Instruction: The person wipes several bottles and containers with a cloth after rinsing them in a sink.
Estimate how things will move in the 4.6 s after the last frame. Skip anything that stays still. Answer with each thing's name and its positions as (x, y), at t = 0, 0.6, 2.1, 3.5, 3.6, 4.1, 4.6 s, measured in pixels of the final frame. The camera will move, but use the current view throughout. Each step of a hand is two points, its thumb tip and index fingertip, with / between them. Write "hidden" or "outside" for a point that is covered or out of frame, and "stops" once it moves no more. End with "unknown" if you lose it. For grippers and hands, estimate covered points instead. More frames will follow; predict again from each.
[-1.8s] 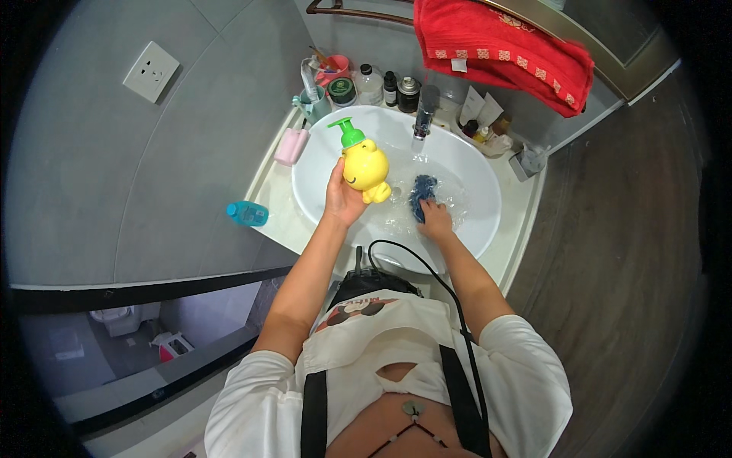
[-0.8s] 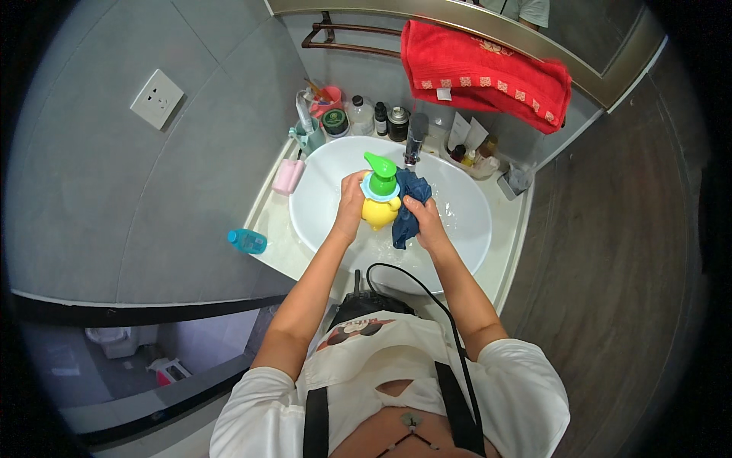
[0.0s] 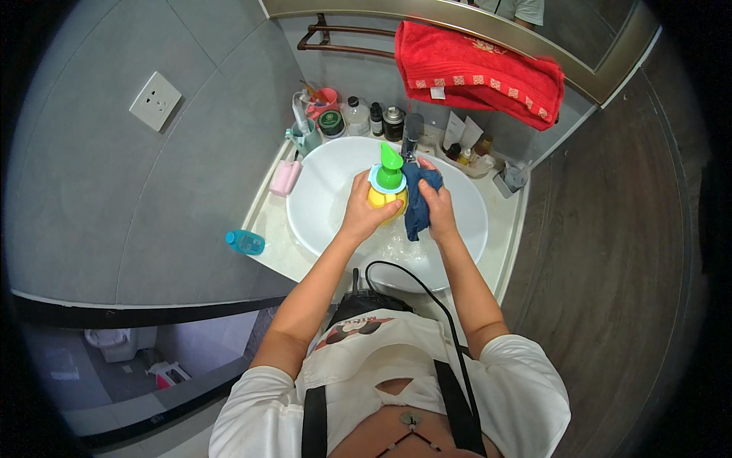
yellow frog soap dispenser with green pump: (387, 190) (388, 204) (393, 214) (366, 196) (357, 192) (347, 192) (339, 182)
dark blue cloth: (419, 197) (419, 189) (425, 207) (415, 221) (416, 226) (411, 224) (354, 186)
left hand: (400, 205)/(382, 169) (394, 220)/(394, 184) (367, 193)/(406, 206) (353, 196)/(363, 178) (338, 194)/(355, 180) (336, 186)/(343, 177) (342, 181)/(345, 174)
right hand: (427, 176)/(420, 169) (412, 193)/(413, 178) (434, 191)/(408, 185) (415, 226)/(421, 208) (418, 239)/(426, 216) (408, 221)/(409, 212) (366, 211)/(359, 186)

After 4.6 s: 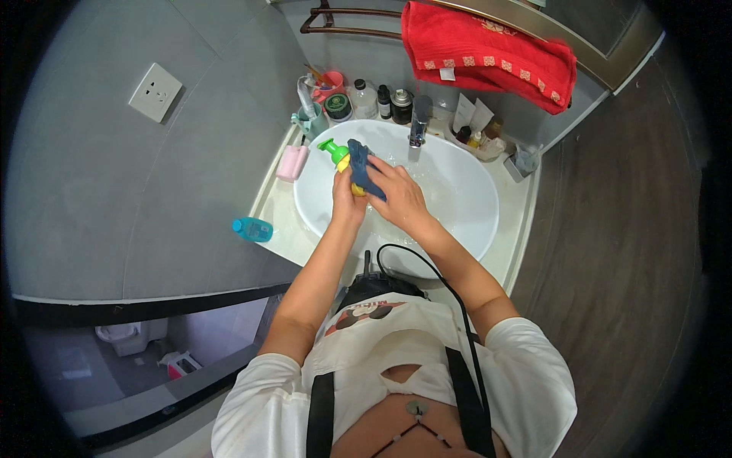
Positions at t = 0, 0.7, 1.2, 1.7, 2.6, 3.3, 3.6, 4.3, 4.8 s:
yellow frog soap dispenser with green pump: (347, 165) (360, 170) (383, 164) (373, 176) (385, 191) (402, 204) (404, 209) (502, 190) (518, 194)
dark blue cloth: (363, 169) (402, 191) (429, 174) (414, 189) (441, 210) stops
left hand: (350, 165)/(353, 157) (346, 168)/(355, 155) (356, 166)/(359, 158) (372, 179)/(366, 162) (347, 172)/(397, 170) (375, 186)/(406, 188) (383, 193)/(412, 185) (386, 192)/(392, 188) (377, 194)/(384, 191)
right hand: (375, 195)/(368, 169) (397, 179)/(393, 172) (414, 172)/(411, 160) (399, 188)/(401, 167) (432, 174)/(428, 164) (451, 151)/(429, 152) (445, 170)/(422, 168) (535, 182)/(527, 177) (538, 184)/(535, 178)

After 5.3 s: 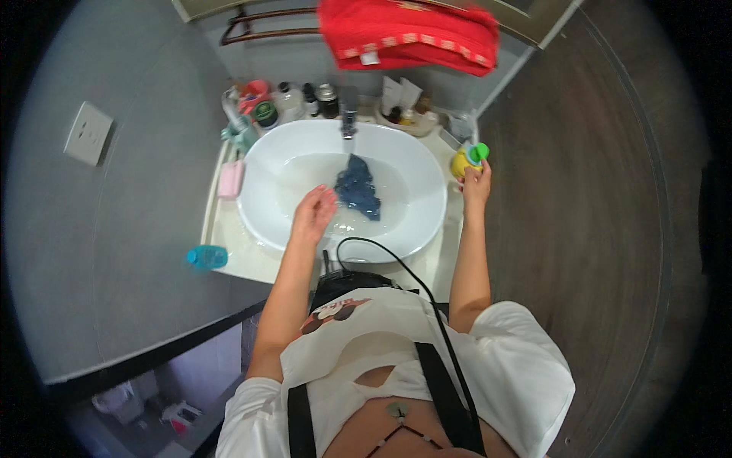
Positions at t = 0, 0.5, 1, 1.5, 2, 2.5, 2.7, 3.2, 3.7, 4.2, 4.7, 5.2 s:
turquoise shampoo bottle: (208, 256) (208, 256) (211, 256) (282, 200) (340, 207) (323, 205) (324, 206) (318, 196) (324, 186) (309, 174) (298, 181) (299, 188)
left hand: (321, 190)/(326, 185) (259, 232)/(260, 225) (220, 272)/(217, 269) (247, 228)/(245, 222) (322, 210)/(327, 210) (318, 213)/(310, 209) (316, 217)/(307, 209) (314, 204)/(307, 192) (310, 195)/(305, 181) (296, 172)/(305, 168) (308, 186)/(315, 178) (318, 209)/(317, 185)
right hand: (469, 167)/(476, 159) (300, 216)/(296, 212) (220, 254)/(199, 251) (302, 186)/(308, 179) (345, 212)/(351, 200) (352, 204)/(349, 181) (361, 217)/(352, 200) (345, 191)/(340, 178) (360, 166)/(358, 159) (344, 182)/(351, 162) (365, 203)/(361, 187) (378, 217)/(368, 206)

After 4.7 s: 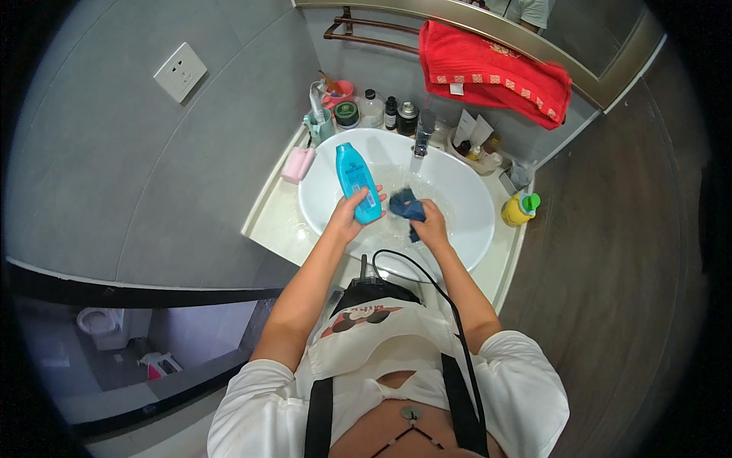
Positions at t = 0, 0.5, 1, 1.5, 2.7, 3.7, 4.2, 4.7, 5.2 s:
dark blue cloth: (407, 208) (413, 220) (404, 165) (410, 177) (420, 207) (411, 207) stops
turquoise shampoo bottle: (358, 182) (359, 188) (384, 187) (397, 205) (393, 185) (486, 206) (508, 209) (500, 182) (501, 180)
left hand: (367, 189)/(374, 184) (372, 212)/(375, 191) (392, 208)/(394, 193) (400, 220)/(401, 194) (386, 182)/(398, 192) (392, 203)/(402, 207) (373, 202)/(379, 201) (370, 203)/(375, 201) (368, 203)/(373, 202)
right hand: (412, 221)/(412, 205) (419, 239)/(413, 226) (408, 183)/(408, 160) (405, 167)/(402, 160) (424, 198)/(433, 184) (495, 210)/(503, 195) (513, 212)/(524, 206) (504, 184)/(515, 176) (502, 189)/(520, 170)

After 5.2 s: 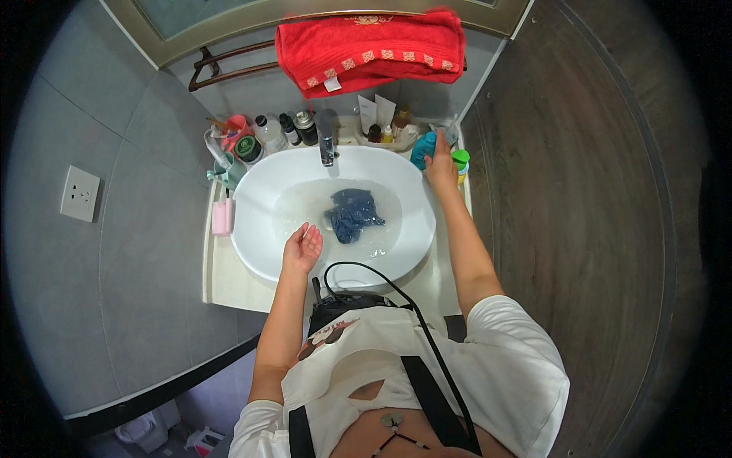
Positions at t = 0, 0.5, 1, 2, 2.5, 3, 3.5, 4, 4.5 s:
pink cup with handle: (223, 218) (223, 218) (223, 218) (226, 213) (218, 216) (218, 220) (216, 220) (212, 230) (218, 231)
dark-handled razor: (226, 194) (226, 194) (226, 194) (226, 194) (226, 194) (226, 194) (230, 184) (202, 199) (211, 224)
left hand: (301, 227)/(306, 224) (297, 233)/(301, 230) (271, 253)/(272, 250) (245, 216)/(235, 210) (238, 221)/(229, 216) (239, 228)/(231, 222) (237, 228)/(230, 224) (234, 244)/(226, 239) (237, 256)/(229, 249)
right hand: (429, 157)/(442, 131) (399, 204)/(395, 197) (344, 220)/(340, 217) (357, 235)/(354, 231) (333, 223)/(329, 223) (238, 192)/(242, 193) (222, 190)/(230, 195) (215, 218)/(213, 212) (222, 239)/(216, 228)

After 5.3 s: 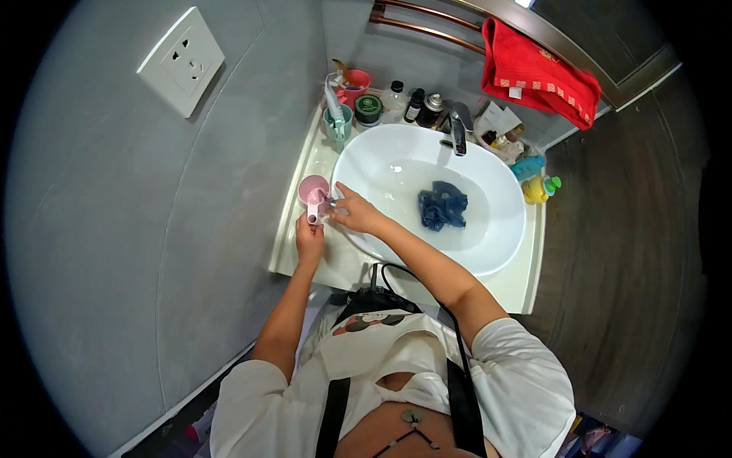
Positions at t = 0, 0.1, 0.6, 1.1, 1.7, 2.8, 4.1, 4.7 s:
dark-handled razor: (324, 200) (322, 201) (315, 194) (308, 191) stops
slim black pump bottle: (414, 106) (414, 106) (414, 106) (414, 106) (414, 108) (392, 189) (420, 198) (397, 192)
left hand: (319, 226)/(311, 213) (318, 226)/(308, 211) (317, 215)/(313, 212) (323, 231)/(311, 226) (356, 218)/(353, 212) (371, 228)/(369, 223) (397, 222)/(382, 200) (400, 209)/(399, 203)
right hand: (334, 217)/(327, 209) (338, 219)/(331, 209) (407, 209)/(404, 202) (431, 185)/(427, 179) (416, 105)/(418, 91) (411, 196)/(413, 190) (429, 192)/(438, 189) (443, 202)/(444, 188)

